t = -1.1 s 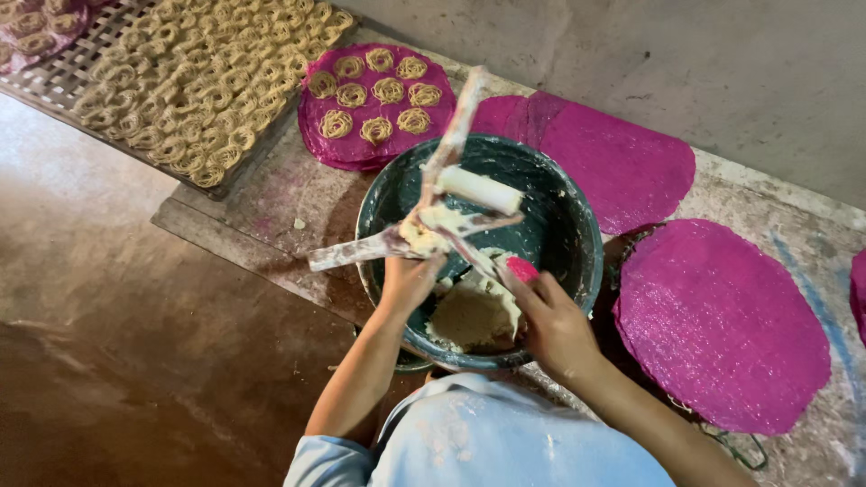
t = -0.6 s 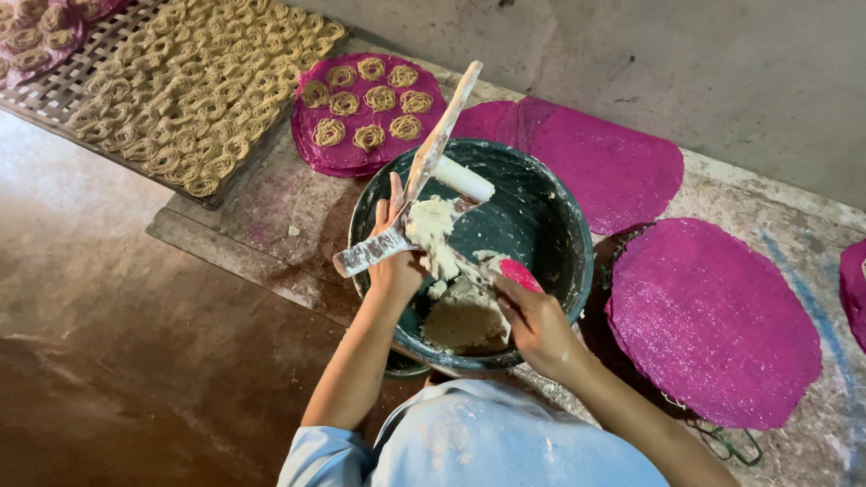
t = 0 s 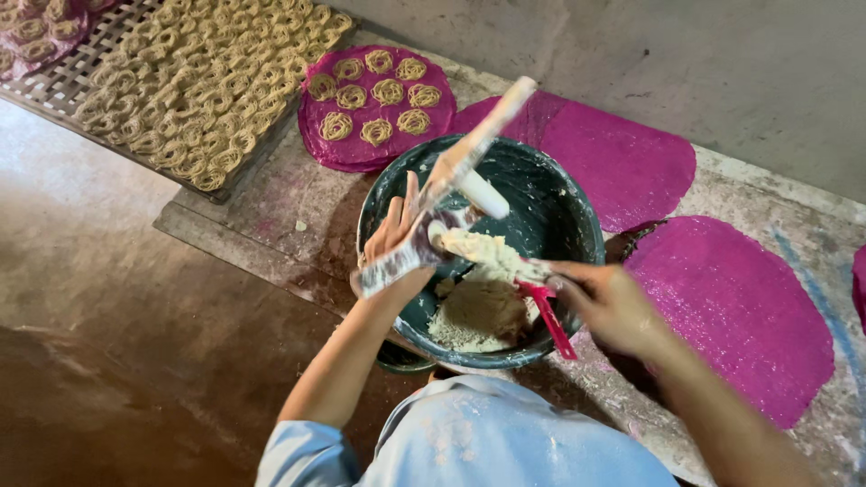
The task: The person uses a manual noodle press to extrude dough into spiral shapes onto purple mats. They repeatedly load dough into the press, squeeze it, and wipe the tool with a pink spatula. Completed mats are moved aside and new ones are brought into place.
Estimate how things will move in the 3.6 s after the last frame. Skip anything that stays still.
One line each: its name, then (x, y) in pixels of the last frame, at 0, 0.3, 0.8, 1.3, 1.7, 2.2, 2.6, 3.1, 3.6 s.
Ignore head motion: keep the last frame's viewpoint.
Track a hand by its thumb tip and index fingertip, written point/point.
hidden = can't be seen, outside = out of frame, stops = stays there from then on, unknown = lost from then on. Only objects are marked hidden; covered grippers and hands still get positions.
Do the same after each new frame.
wooden manual noodle press: (425, 235) (463, 266) (455, 258) (425, 234) (421, 224) (659, 307) (758, 418) (825, 388) (809, 400)
thin dough-covered scooping stick: (514, 264) (495, 270) (488, 262) (482, 258) (483, 263) (500, 294) (514, 319) stops
left hand: (449, 229)/(428, 189) (485, 300)/(485, 232) (478, 289)/(484, 247) (455, 235)/(434, 190) (445, 236)/(406, 170) (582, 364)/(591, 324) (705, 438)/(718, 411) (811, 435)/(829, 383) (731, 304)/(803, 264)
right hand: (547, 286)/(536, 272) (514, 301)/(518, 286) (526, 285)/(524, 279) (508, 286)/(495, 249) (519, 291)/(508, 264) (753, 304)/(706, 213) (856, 477)/outside outside/(845, 396) outside/(832, 467)

